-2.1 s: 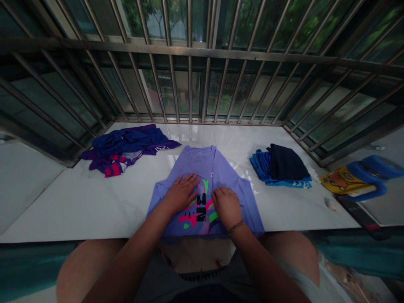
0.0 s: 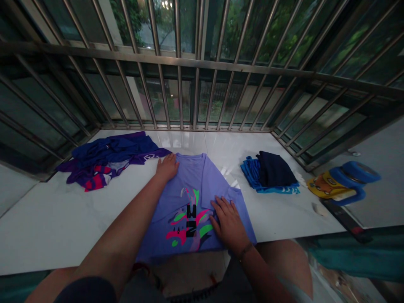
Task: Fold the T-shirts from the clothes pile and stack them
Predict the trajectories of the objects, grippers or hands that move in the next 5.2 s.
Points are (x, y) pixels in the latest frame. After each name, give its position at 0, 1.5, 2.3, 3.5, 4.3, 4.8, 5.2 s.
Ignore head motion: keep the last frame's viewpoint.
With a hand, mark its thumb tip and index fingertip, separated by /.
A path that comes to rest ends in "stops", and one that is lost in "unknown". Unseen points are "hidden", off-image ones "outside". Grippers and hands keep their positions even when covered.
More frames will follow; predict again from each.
lavender printed T-shirt: (193, 206) (192, 215) stops
left hand: (177, 162)/(176, 155) (172, 194)/(176, 193) (177, 190)/(180, 182) (138, 187)/(142, 182) (139, 187)/(144, 185) stops
right hand: (212, 216)/(210, 203) (217, 193)/(210, 189) (204, 194)/(201, 184) (243, 200)/(244, 191) (248, 201)/(248, 192) stops

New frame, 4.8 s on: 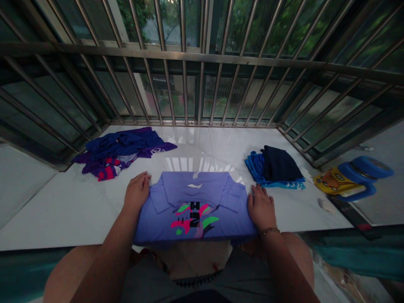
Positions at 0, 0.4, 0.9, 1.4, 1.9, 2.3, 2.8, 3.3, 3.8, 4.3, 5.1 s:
left hand: (147, 179)/(151, 178) (148, 178)/(150, 179) (218, 211)/(217, 201) (218, 198)/(221, 196) (215, 198)/(218, 195) (207, 192)/(208, 187) (163, 177)/(166, 171) (163, 175)/(167, 171) (163, 175)/(168, 172) (167, 170)/(166, 171) (170, 173)/(164, 174)
right hand: (251, 194)/(252, 187) (252, 195)/(252, 187) (227, 189)/(226, 178) (226, 190)/(225, 180) (227, 189)/(227, 180) (229, 186)/(228, 180) (225, 182)/(226, 178) (226, 184)/(228, 183) (214, 207)/(212, 206) (219, 187)/(220, 188) (224, 174)/(223, 175)

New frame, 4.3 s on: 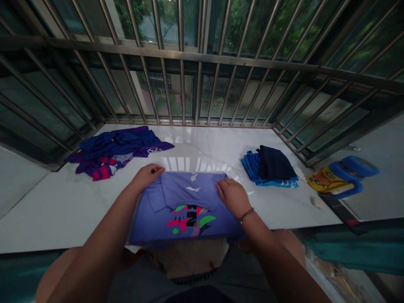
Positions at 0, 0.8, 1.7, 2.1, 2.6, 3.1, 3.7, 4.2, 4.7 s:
left hand: (164, 170)/(162, 171) (167, 173)/(161, 173) (153, 213)/(155, 208) (148, 212)/(149, 201) (150, 209)/(142, 202) (146, 207)/(143, 204) (154, 214)/(150, 202) (154, 211)/(150, 203) (159, 210)/(162, 211)
right hand: (215, 186)/(217, 188) (221, 173)/(220, 174) (229, 213)/(222, 210) (243, 210)/(242, 204) (228, 205)/(224, 202) (232, 208)/(228, 204) (239, 205)/(233, 201) (239, 210)/(233, 208) (241, 209)/(235, 206)

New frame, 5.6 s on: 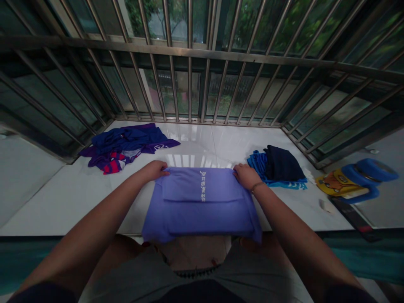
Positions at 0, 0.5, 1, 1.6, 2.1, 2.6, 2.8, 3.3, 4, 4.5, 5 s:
lavender printed T-shirt: (202, 202) (198, 184) (198, 186) (201, 188) (202, 202) (201, 205) (202, 197) (200, 181) (202, 191) (202, 187) (202, 186)
left hand: (169, 173)/(163, 172) (165, 194)/(165, 187) (155, 199)/(156, 198) (144, 212)/(152, 209) (140, 243)/(147, 234) (136, 234)/(143, 228) (145, 201)/(143, 200) (164, 169)/(157, 166) (137, 200)/(133, 201) (160, 174)/(152, 171) (160, 173)/(153, 169)
right hand: (235, 172)/(235, 171) (233, 193)/(234, 191) (246, 207)/(244, 206) (260, 211)/(255, 207) (264, 239)/(258, 224) (272, 232)/(262, 227) (264, 206)/(261, 202) (243, 173)/(244, 175) (269, 199)/(264, 201) (248, 181)/(251, 189) (251, 188)/(252, 193)

